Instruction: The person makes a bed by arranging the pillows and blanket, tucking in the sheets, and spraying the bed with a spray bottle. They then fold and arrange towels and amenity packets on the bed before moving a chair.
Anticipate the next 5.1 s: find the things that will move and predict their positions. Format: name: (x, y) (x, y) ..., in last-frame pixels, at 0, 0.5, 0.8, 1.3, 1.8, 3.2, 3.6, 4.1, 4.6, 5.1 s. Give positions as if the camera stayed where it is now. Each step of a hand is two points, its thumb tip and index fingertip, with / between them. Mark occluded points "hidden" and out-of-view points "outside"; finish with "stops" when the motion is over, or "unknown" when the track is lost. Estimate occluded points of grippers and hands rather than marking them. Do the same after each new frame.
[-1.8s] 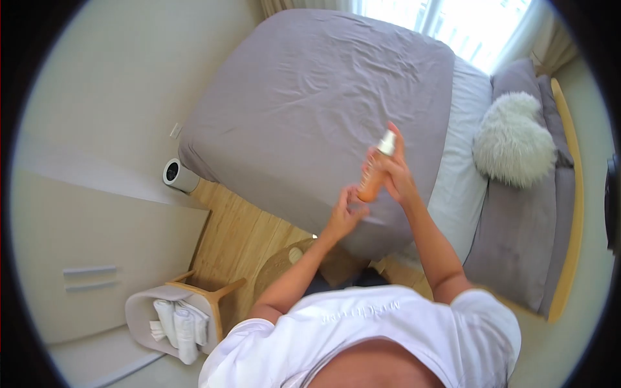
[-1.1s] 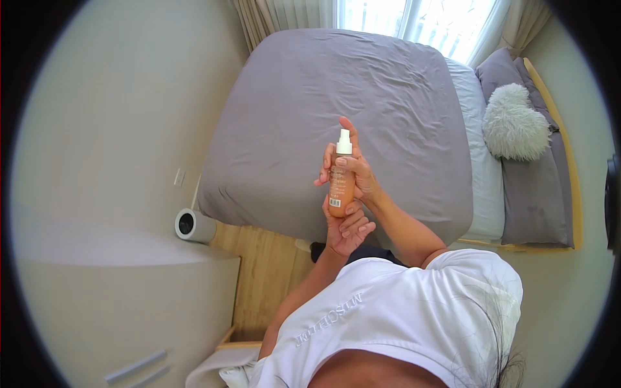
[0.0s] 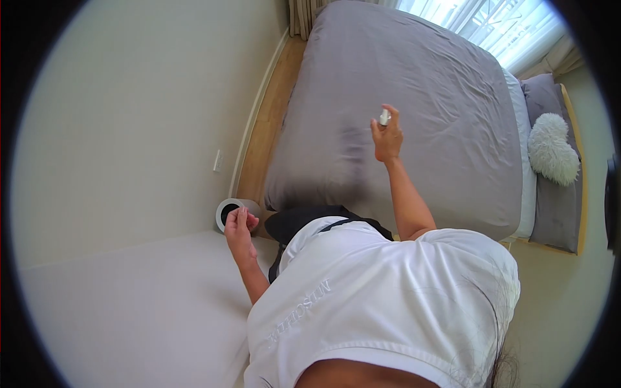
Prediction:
orange spray bottle: (384, 128) (352, 57) (313, 29) (320, 7) outside outside outside (459, 8) (459, 12) (478, 23)
gray-purple blanket: (393, 121) (393, 121) (393, 121) (393, 121) (393, 121) (393, 121) (393, 121) (393, 121) (393, 121) (472, 69)
left hand: (244, 208)/(248, 210) (183, 218)/(187, 218) (184, 100)/(186, 103) (241, 19)/(242, 23) outside outside outside outside (478, 32)/(482, 36) (484, 56)/(490, 64)
right hand: (376, 121)/(387, 108) (354, 42)/(367, 33) (307, 24)/(315, 16) outside outside outside outside (467, 9)/(470, 10) (467, 15)/(471, 18) (483, 26)/(485, 32)

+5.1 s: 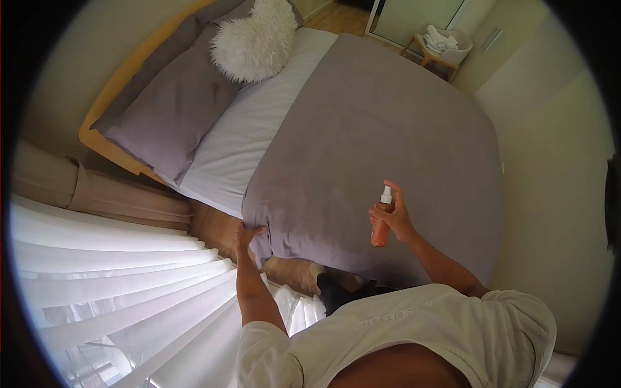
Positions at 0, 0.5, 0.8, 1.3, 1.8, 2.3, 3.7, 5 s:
orange spray bottle: (382, 219) (485, 162) (510, 133) (466, 148) (466, 223) (378, 164) (346, 176) (424, 134)
gray-purple blanket: (378, 160) (415, 151) (430, 165) (428, 173) (429, 178) (429, 159) (375, 170) (370, 176)
left hand: (263, 230)/(242, 220) (425, 206)/(427, 189) (444, 257)/(453, 241) (436, 262)/(441, 246) (435, 266)/(442, 246) (419, 257)/(427, 237) (246, 230)/(244, 220) (257, 167)/(252, 174)
right hand: (374, 209)/(383, 186) (490, 144)/(505, 135) (508, 121)/(517, 106) (458, 138)/(463, 121) (455, 217)/(459, 201) (364, 152)/(372, 128) (337, 161)/(356, 147) (422, 118)/(443, 110)

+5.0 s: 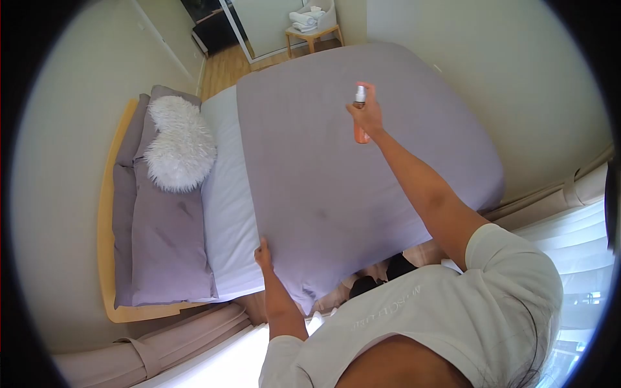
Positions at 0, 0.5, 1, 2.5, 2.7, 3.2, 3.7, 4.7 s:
orange spray bottle: (361, 116) (441, 101) (476, 156) (534, 140) (533, 123) (543, 122) (541, 127) (475, 54)
gray-purple blanket: (349, 170) (359, 161) (361, 164) (361, 143) stops
left hand: (263, 237)/(264, 245) (271, 249)/(269, 259) (280, 279)/(268, 280) (493, 184)/(499, 166) (501, 169)/(498, 148) (499, 167)/(492, 143) (462, 108)/(458, 109) (415, 76)/(414, 78)
right hand: (350, 106)/(359, 86) (436, 87)/(450, 76) (478, 141)/(495, 141) (529, 130)/(536, 125) (528, 114)/(534, 111) (538, 117)/(541, 111) (537, 122)/(539, 115) (470, 53)/(468, 47)

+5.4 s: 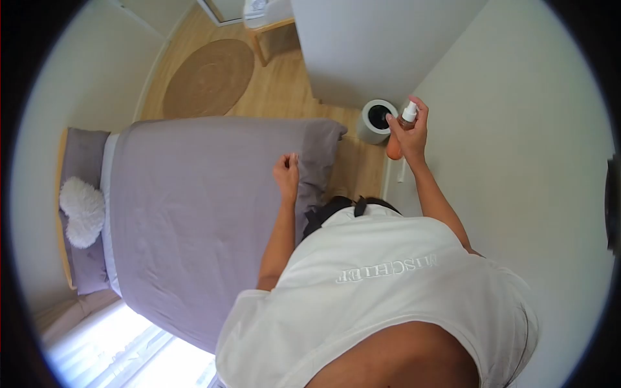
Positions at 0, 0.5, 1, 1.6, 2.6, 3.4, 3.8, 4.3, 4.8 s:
orange spray bottle: (401, 133) (421, 100) (418, 119) (401, 99) (183, 72) (134, 83) (132, 74) (128, 100) (136, 139)
gray-purple blanket: (209, 209) (209, 209) (209, 209) (209, 209) (209, 209) (209, 209) (209, 209) (144, 212) (133, 137)
left hand: (296, 149)/(296, 152) (385, 103)/(383, 104) (379, 120)/(379, 122) (346, 112)/(345, 100) (268, 158)/(237, 160) (221, 145)/(221, 149) (148, 113)/(149, 117) (125, 129)/(125, 130) (151, 135)/(154, 135)
right hand: (389, 108)/(409, 91) (414, 85)/(431, 76) (415, 113)/(428, 105) (392, 87)/(402, 77) (169, 75)/(164, 62) (126, 90)/(121, 83) (125, 80)/(121, 74) (122, 105)/(121, 101) (131, 141)/(129, 139)

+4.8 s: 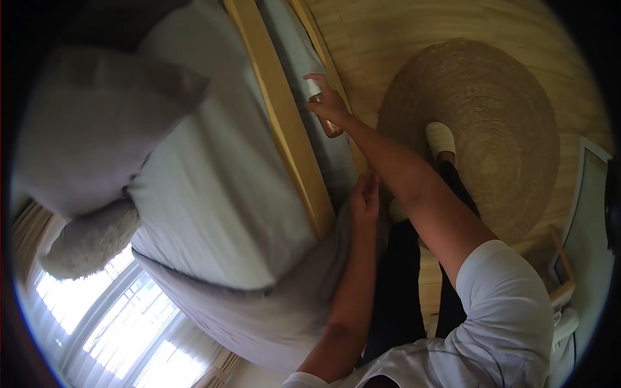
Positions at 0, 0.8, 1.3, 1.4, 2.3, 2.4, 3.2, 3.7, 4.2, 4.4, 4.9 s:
orange spray bottle: (323, 110) (356, 75) (388, 77) stops
left hand: (358, 178)/(362, 173) (320, 145)/(338, 129) (328, 129)/(339, 122) (326, 131)/(339, 121) (362, 102)/(336, 96) (363, 101)/(336, 95) (362, 110)/(346, 104) (353, 165)/(339, 149) (362, 179)/(361, 176) (369, 174)/(365, 171) (354, 185)/(354, 173)
right hand: (308, 105)/(308, 78) (344, 70)/(347, 54) (378, 80)/(382, 64) (384, 82)/(393, 66) (327, 81)/(328, 80) (324, 79)/(327, 76) (301, 67)/(308, 62) (317, 73)/(330, 68) (347, 128)/(347, 127) (345, 128)/(345, 126) (337, 127)/(341, 124)

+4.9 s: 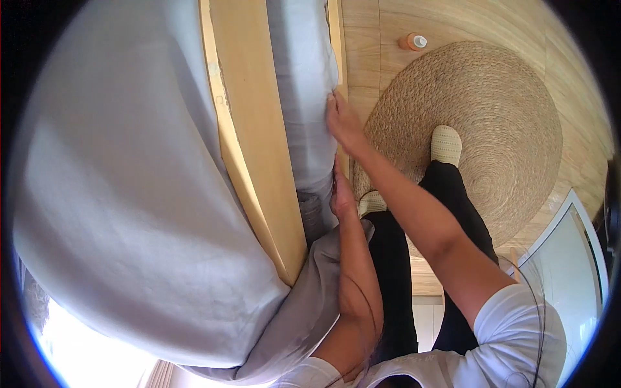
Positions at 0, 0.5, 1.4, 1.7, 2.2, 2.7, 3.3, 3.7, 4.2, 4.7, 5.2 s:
orange spray bottle: (411, 42) (411, 42) (411, 42) (411, 42) (413, 42) (287, 39) (307, 207) (312, 207) (312, 217) (377, 184) hidden
gray-purple blanket: (296, 325) (296, 325) (296, 325) (296, 325) (296, 325) (296, 325) (263, 365) (258, 366) (249, 372) outside outside
left hand: (326, 176)/(328, 158) (318, 169)/(321, 150) (322, 175)/(325, 159) (328, 171)/(332, 158) (344, 129)/(319, 116) (425, 208)/(408, 179) (353, 279)/(351, 261) (357, 287)/(355, 281) (366, 286)/(362, 269) (408, 306)/(417, 286) (274, 325)/(269, 309)
right hand: (321, 100)/(327, 93) (326, 79)/(321, 81) (325, 58)/(324, 62) (327, 32)/(315, 48) (397, 40)/(426, 21) (244, 10)/outside (294, 220)/(286, 206) (309, 223)/(291, 214) (311, 233)/(301, 223) (334, 214)/(347, 141) unknown

